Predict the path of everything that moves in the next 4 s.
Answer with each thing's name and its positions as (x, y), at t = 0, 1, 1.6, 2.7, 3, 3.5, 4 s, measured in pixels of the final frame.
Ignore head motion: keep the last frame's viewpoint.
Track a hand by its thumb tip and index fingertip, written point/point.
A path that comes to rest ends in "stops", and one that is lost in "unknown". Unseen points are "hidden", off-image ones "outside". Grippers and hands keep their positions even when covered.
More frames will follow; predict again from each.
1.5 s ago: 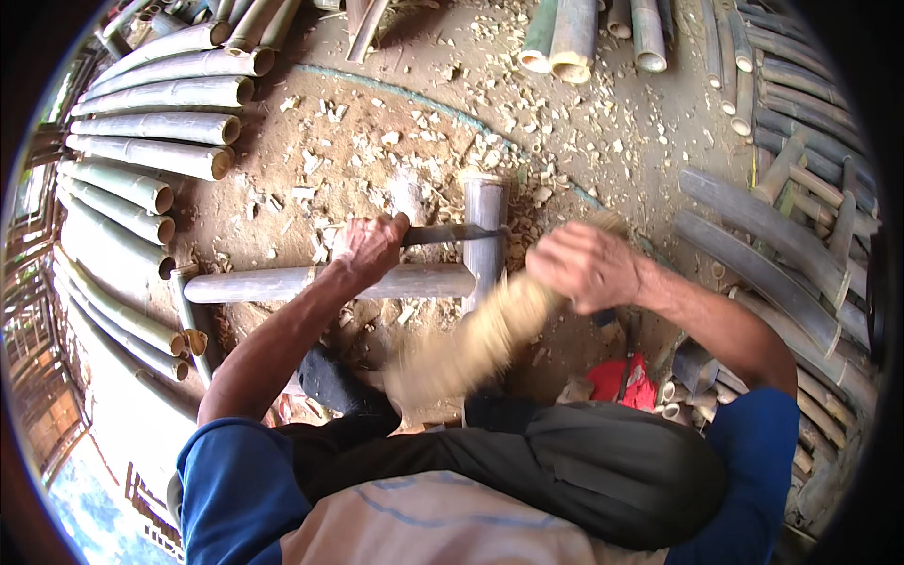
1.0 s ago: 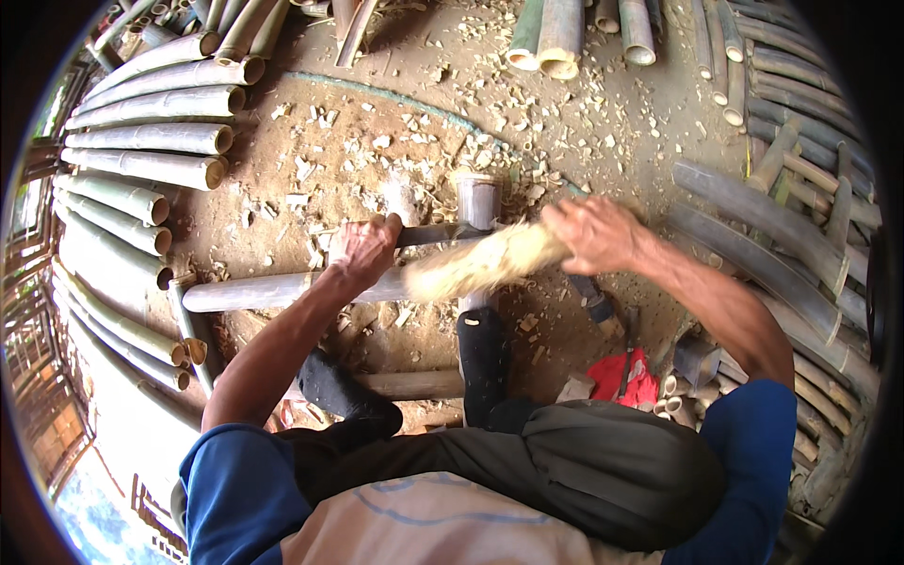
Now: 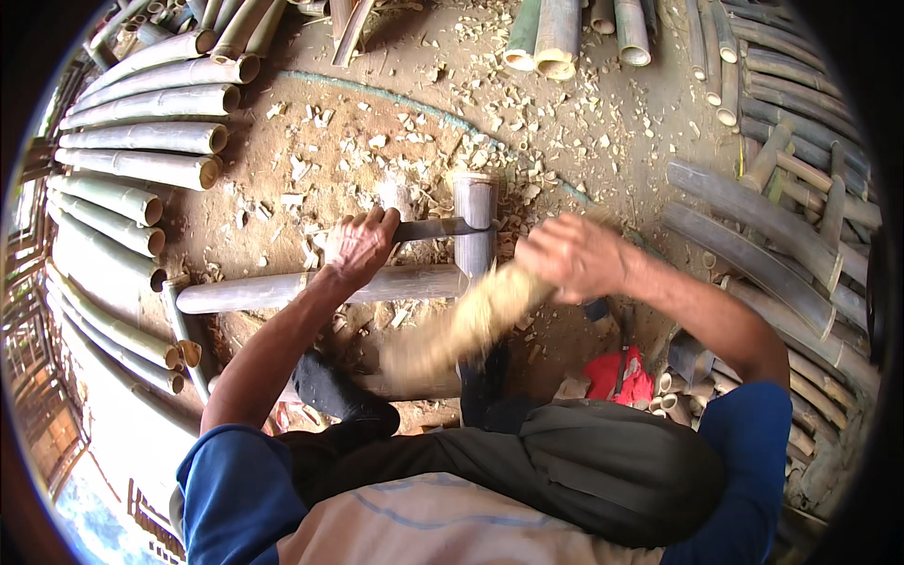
straight knife with black wrapped handle: (417, 230) (426, 173) (424, 178) (425, 174) (423, 180) (421, 183) (422, 235)
frayed wooden club mallet: (494, 304) (593, 152) (592, 128) (502, 172) (636, 84) (606, 109) (551, 155)
left hand: (397, 228)/(387, 222) (418, 184)/(396, 181) (416, 187)/(386, 186) (423, 186)/(406, 194) (418, 188)/(395, 194) (410, 198)/(386, 197) (398, 244)/(386, 234)
right hand: (546, 281)/(532, 254) (585, 236)/(600, 180) (577, 186)/(610, 123) (522, 224)/(535, 184) (562, 150)/(588, 92) (587, 172)/(589, 128) (553, 212)/(558, 174)

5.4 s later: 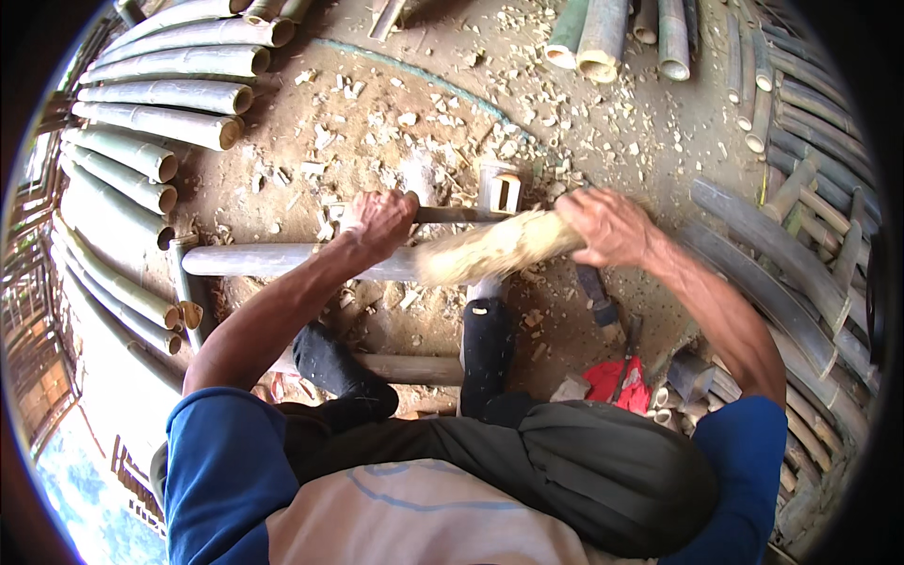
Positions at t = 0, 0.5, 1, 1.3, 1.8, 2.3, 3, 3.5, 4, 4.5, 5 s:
straight knife with black wrapped handle: (436, 215) (441, 211) (441, 212) (443, 211) (443, 200) (440, 158) (429, 165) (436, 165) (449, 199) (469, 168) (471, 173)
frayed wooden club mallet: (530, 237) (539, 224) (545, 289) (538, 281) (487, 337) (615, 169) (572, 134) (598, 119) (586, 167) (557, 190) (564, 170)
left hand: (402, 210)/(399, 213) (408, 205)/(405, 208) (402, 208)/(400, 209) (402, 208)/(402, 205) (426, 203)/(414, 197) (427, 166)/(403, 164) (421, 171)/(388, 169) (420, 169)/(392, 173) (447, 209)/(413, 212) (463, 177)/(427, 175) (462, 180)/(433, 179)
right hand: (575, 243)/(565, 214) (575, 231)/(567, 207) (569, 238)/(562, 220) (567, 237)/(561, 214) (532, 349)/(532, 305) (595, 245)/(605, 200) (555, 186)/(586, 143) (553, 179)/(584, 140) (574, 213)/(586, 173) (563, 228)/(588, 193) (564, 214)/(584, 183)

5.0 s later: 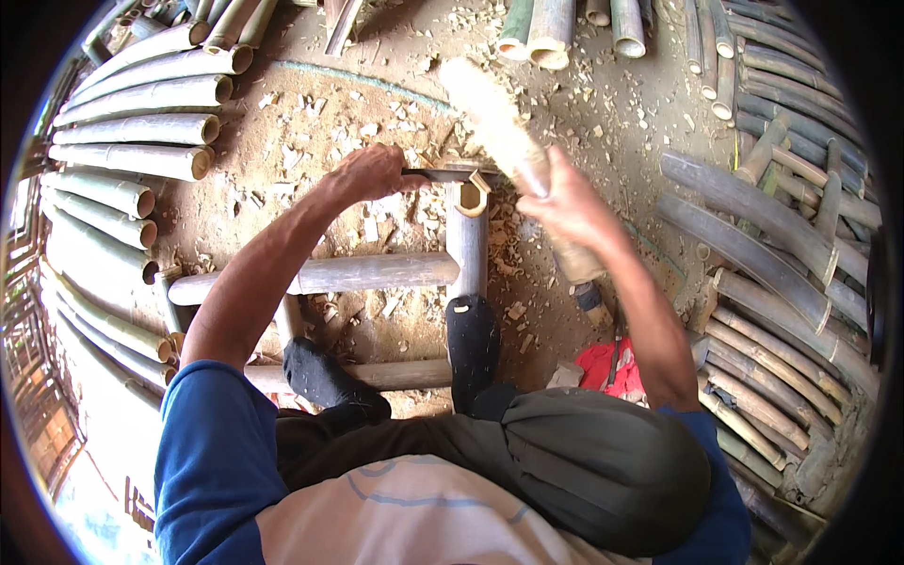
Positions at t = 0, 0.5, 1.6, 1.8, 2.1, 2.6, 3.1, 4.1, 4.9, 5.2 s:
straight knife with black wrapped handle: (431, 175) (423, 176) (394, 217) (395, 218) (393, 216) (392, 205) (412, 216) (413, 225) (411, 216) (389, 216)
frayed wooden club mallet: (520, 158) (505, 145) (495, 217) (478, 276) (481, 285) (476, 236) (470, 286) (488, 273) (511, 214) (500, 195)
left hand: (423, 182)/(396, 186) (420, 186)/(396, 197) (359, 214)/(356, 217) (360, 212)/(356, 221) (361, 211)/(356, 218) (360, 201)/(357, 205) (397, 225)/(379, 220) (378, 219)/(371, 227) (376, 212)/(374, 219) (384, 215)/(378, 215)
right hand: (526, 201)/(542, 167) (505, 204)/(529, 165) (535, 227)/(508, 184) (518, 245)/(490, 208) (520, 249)/(494, 215) (522, 244)/(504, 202) (520, 291)/(503, 250) (537, 244)/(517, 214) (548, 217)/(533, 186) (555, 196)/(546, 165)

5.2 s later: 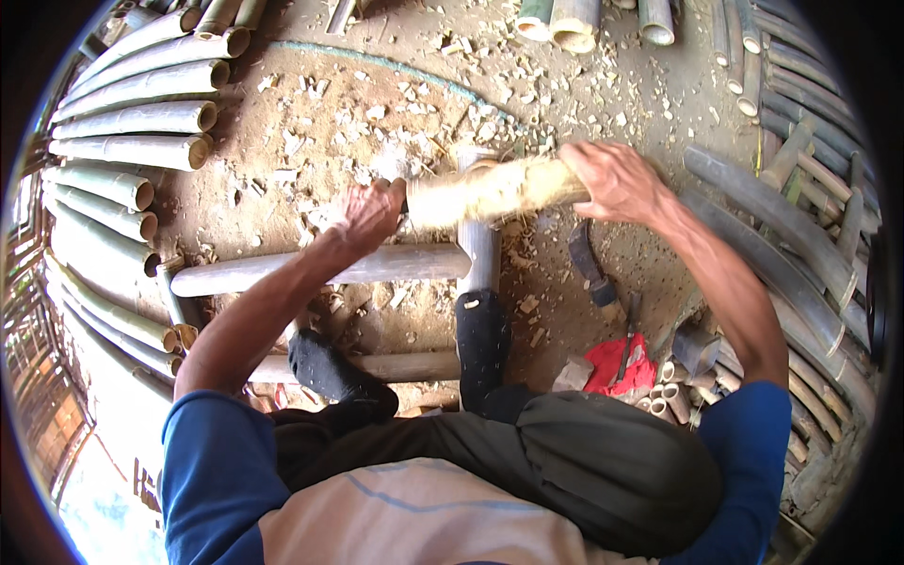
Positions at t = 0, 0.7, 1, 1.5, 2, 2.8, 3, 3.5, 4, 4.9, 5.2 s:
straight knife with black wrapped handle: (404, 202) (418, 161) (413, 161) (410, 165) (408, 218) (387, 191) (396, 140) (444, 166) (443, 168) (438, 196) (441, 198)
frayed wooden club mallet: (523, 186) (597, 153) (519, 187) (512, 145) (515, 143) (500, 190) (546, 118) (577, 241) (602, 224) stops
left hand: (399, 200)/(393, 200) (404, 171)/(378, 168) (399, 171)/(367, 171) (395, 171)/(371, 177) (398, 215)/(380, 198) (374, 194)/(371, 194) (397, 169)/(387, 173) (438, 172)/(416, 177) (435, 175)/(412, 185) (411, 194)/(401, 197) (407, 193)/(403, 197)
right hand: (579, 191)/(573, 160) (588, 220)/(603, 177) (534, 227)/(552, 184) (515, 186)/(541, 158) (517, 198)/(542, 136) (538, 206)/(531, 159) (559, 175)/(583, 141) (568, 272)/(590, 233) (583, 277)/(602, 236) (625, 257)/(632, 216) (636, 244)/(636, 206)

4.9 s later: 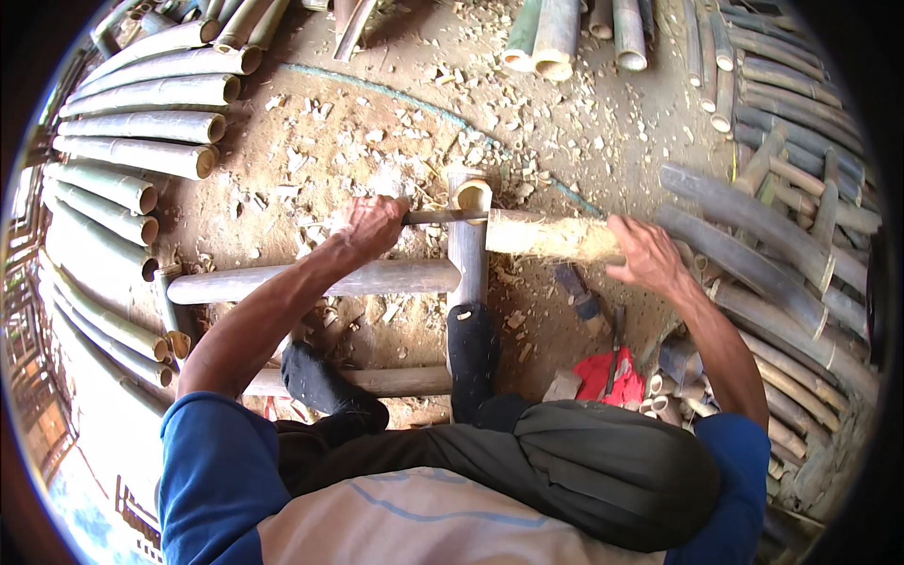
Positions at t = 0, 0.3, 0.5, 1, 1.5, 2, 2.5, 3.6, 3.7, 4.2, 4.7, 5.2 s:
straight knife with black wrapped handle: (427, 216) (429, 217) (429, 215) (437, 210) (442, 190) (437, 186) (438, 188) (321, 145) (306, 156) (298, 164) stops
frayed wooden club mallet: (586, 239) (590, 238) (589, 239) (574, 259) (611, 237) (593, 224) (571, 260) (566, 301) (544, 323) (533, 320) stops
curved carving knife with dark handle: (579, 294) (579, 294) (579, 294) (579, 294) (579, 294) (579, 294) (579, 294) (579, 294) (579, 294) (591, 358) (598, 384) (485, 286)
left hand: (401, 215)/(392, 218) (398, 214)/(394, 218) (399, 210)/(394, 215) (408, 223)/(401, 216) (427, 199)/(409, 205) (422, 193)/(403, 194) (425, 195)/(399, 199) (317, 171)/(305, 165) (297, 182)/(282, 166) (367, 194)/(371, 194) (326, 197)/(329, 196) (556, 299)/(608, 256)
right hand: (605, 267)/(610, 228) (615, 255)/(613, 219) (614, 251)/(611, 222) (604, 266)/(608, 234) (593, 272)/(608, 231) (574, 266)/(595, 222) (560, 278)/(577, 247) (542, 337)/(568, 308) (519, 363)/(546, 345) (583, 301)/(601, 280) (592, 298)/(590, 281) (528, 280)/(520, 224)

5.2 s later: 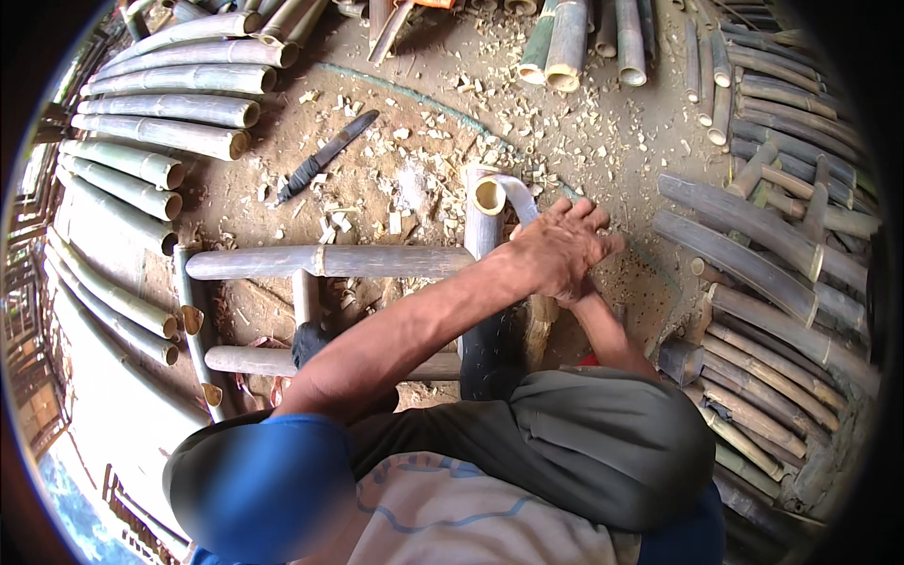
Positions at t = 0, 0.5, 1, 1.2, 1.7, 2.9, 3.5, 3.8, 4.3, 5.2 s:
curved carving knife with dark handle: (525, 209) (496, 182) (484, 166) (503, 193) (490, 193) (474, 196) (482, 212) (470, 212) (478, 232) (452, 195)
left hand: (567, 280)/(613, 241) (557, 222)/(593, 196) (552, 175)/(516, 115) (565, 224)/(568, 150) (481, 264)/(482, 203) (411, 231)/(415, 216) (430, 264)/(427, 251) (428, 270)/(422, 251) (480, 310)/(452, 303) (405, 235)/(397, 225)
right hand: (542, 260)/(534, 213) (550, 205)/(553, 206) (519, 172)/(518, 165) (549, 219)/(541, 200) (493, 217)/(478, 226) (482, 215)/(460, 219) (488, 221)/(469, 231) (484, 218)/(464, 226) (472, 228)/(469, 241) (468, 195)/(455, 194)

